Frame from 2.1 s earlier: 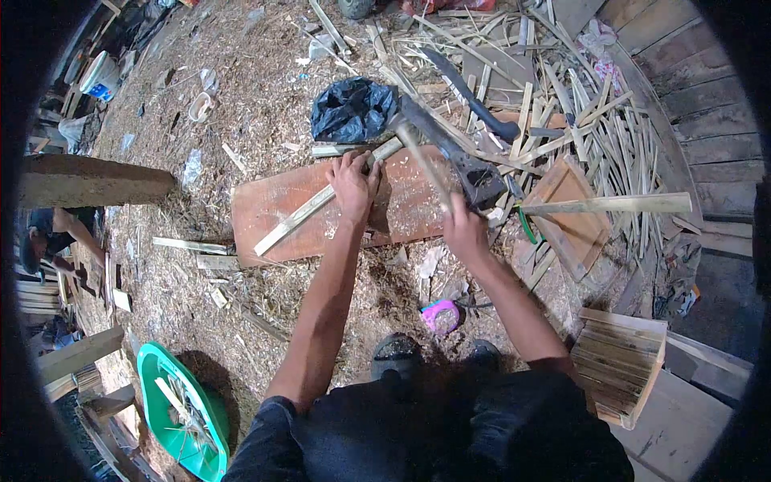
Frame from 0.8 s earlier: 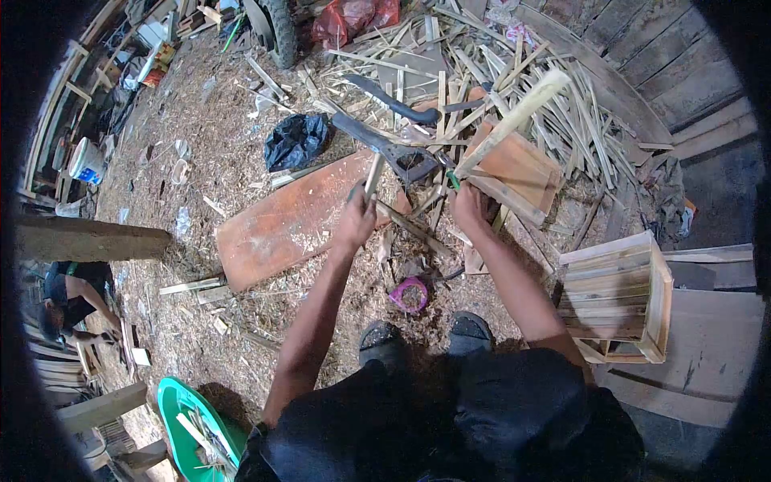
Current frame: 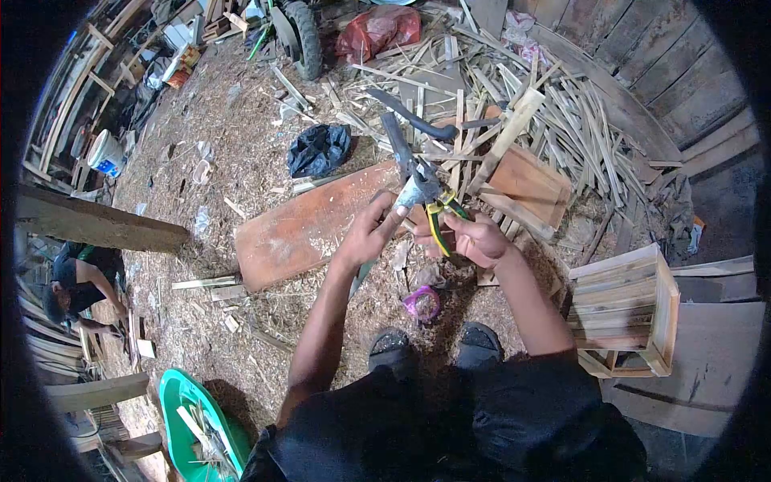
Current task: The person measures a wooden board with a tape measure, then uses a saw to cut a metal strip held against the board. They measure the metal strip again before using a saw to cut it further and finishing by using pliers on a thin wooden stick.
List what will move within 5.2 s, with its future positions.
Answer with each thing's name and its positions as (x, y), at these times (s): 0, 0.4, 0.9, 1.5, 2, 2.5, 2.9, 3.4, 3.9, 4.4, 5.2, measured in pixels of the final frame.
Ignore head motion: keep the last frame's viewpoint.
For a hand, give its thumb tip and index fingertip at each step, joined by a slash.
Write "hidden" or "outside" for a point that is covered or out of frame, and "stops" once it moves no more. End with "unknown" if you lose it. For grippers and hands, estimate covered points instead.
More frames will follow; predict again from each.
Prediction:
long flat grey-blue strip: (387, 227) (387, 228) (392, 233) (368, 260) (376, 273) (380, 280) (382, 275) (382, 274) (317, 251) (314, 237) (313, 237)
green-handled pliers: (440, 212) (441, 221) (443, 224) (473, 242) stops
dark hand saw: (401, 151) (401, 151) (401, 151) (401, 151) (401, 151) (401, 151) (401, 151) (401, 151) (401, 151) (408, 162) (411, 163)
left hand: (402, 210)/(400, 213) (403, 214)/(405, 217) (406, 218)/(398, 231) (379, 240)/(381, 246) (389, 252)/(389, 267) (391, 256)/(392, 268) (393, 253)/(392, 256) (394, 253)/(396, 258) (359, 232)/(355, 215) (355, 222)/(351, 203) (407, 298)/(413, 281)
right hand: (450, 214)/(425, 213) (453, 223)/(428, 233) (441, 227)/(451, 228) (441, 256)/(449, 238) (414, 289)/(416, 276) (440, 250)/(442, 242) (445, 246)/(442, 239) (428, 254)/(434, 242) (410, 209)/(414, 186) (410, 205)/(415, 190) (434, 320)/(422, 286)

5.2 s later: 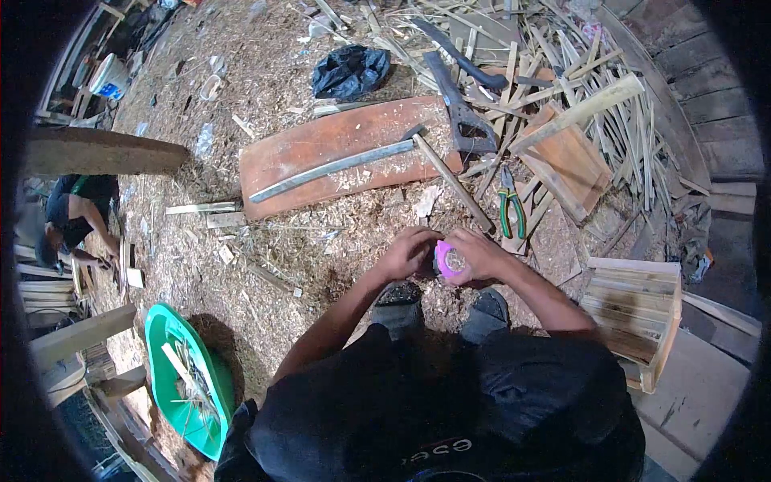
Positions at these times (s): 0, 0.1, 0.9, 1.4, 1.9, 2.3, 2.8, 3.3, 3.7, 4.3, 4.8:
long flat grey-blue strip: (333, 166) (333, 166) (333, 166) (333, 166) (333, 166) (333, 166) (333, 169) (337, 163) (338, 164) (346, 152) (358, 165)
pink tape measure: (451, 259) (447, 256) (389, 215) (385, 213) (454, 197) (439, 178) (437, 187) (449, 184) (468, 180) (475, 188) (482, 175)
left hand: (429, 252)/(438, 234) (427, 243)/(433, 235) (357, 202)/(352, 200) (342, 205)/(335, 202) (252, 192)/(256, 192) (254, 189)/(252, 194) (251, 189)/(252, 190) (250, 186)/(246, 176) (245, 180)/(242, 174) (257, 185)/(255, 184) (269, 185)/(267, 182)
right hand: (453, 281)/(446, 241) (451, 280)/(439, 239) (408, 217)/(406, 202) (375, 223)/(375, 202) (422, 179)/(427, 178) (408, 154)/(415, 151) (414, 164)/(414, 157) (435, 155)/(434, 143) (447, 161)/(443, 146) (448, 168)/(454, 170) (451, 161)/(452, 160)

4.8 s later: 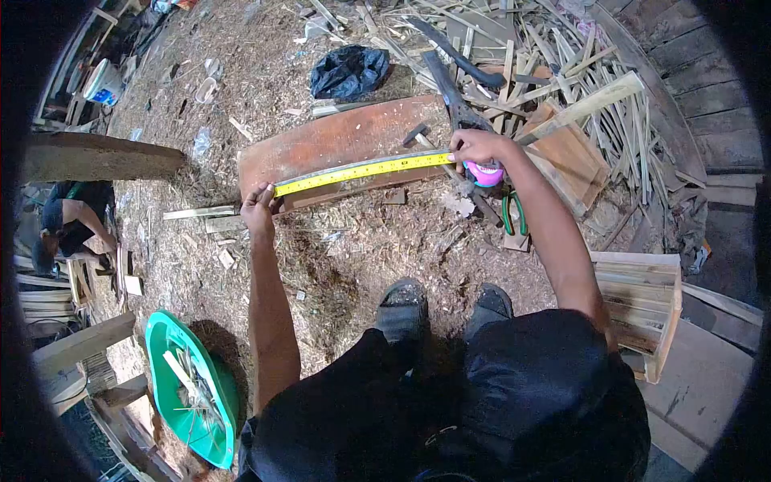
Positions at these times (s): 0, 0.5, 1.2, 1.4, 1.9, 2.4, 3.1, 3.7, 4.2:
long flat grey-blue strip: (359, 165) (362, 163) (352, 161) (351, 162) (350, 164) (352, 165) (353, 169) (353, 189) (340, 207)
pink tape measure: (484, 172) (484, 178) (479, 179) (476, 182) (475, 182) (474, 182) (471, 184) (472, 192) (466, 200)
left hand: (270, 187)/(267, 184) (272, 184)/(270, 181) (265, 183)/(257, 176) (263, 183)/(255, 177) (261, 184)/(254, 177) (264, 186)/(256, 179) (410, 195)/(415, 177) (418, 188)/(420, 170) (411, 200)/(413, 172)
right hand: (452, 160)/(453, 159) (454, 162)/(453, 161) (451, 165)/(446, 163) (449, 168)/(442, 163) (448, 167)/(439, 161) (448, 170)/(439, 164) (447, 173)/(439, 169) (445, 179)/(443, 173) (436, 188)/(437, 183)

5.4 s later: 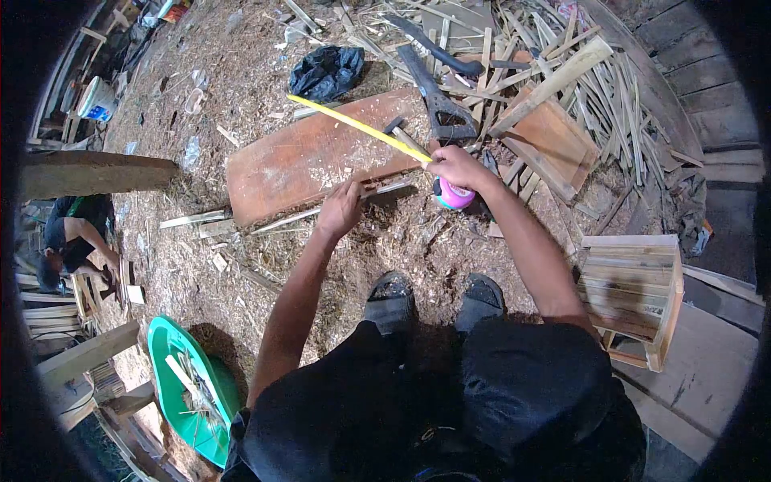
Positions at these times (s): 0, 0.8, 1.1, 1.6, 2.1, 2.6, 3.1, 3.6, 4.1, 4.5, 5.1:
long flat grey-blue strip: (330, 207) (295, 191) (292, 184) (294, 179) (287, 168) stops
pink tape measure: (453, 193) (453, 219) stops
dark hand saw: (434, 99) (431, 97) (432, 93) (384, 94) (379, 171) (375, 177) stops
left hand: (361, 201)/(357, 189) (348, 179)/(343, 157) (338, 169)/(334, 144) (354, 163)/(350, 144) (350, 154)/(348, 139) (347, 160)/(348, 144) (349, 157)/(350, 141) (347, 163)/(349, 140) (348, 158)/(346, 138) stops
right hand: (426, 171)/(433, 167) (428, 137)/(441, 127) (428, 125)/(440, 121) (397, 118)/(398, 140) (385, 203)/(389, 217) (378, 211)/(381, 223) stops

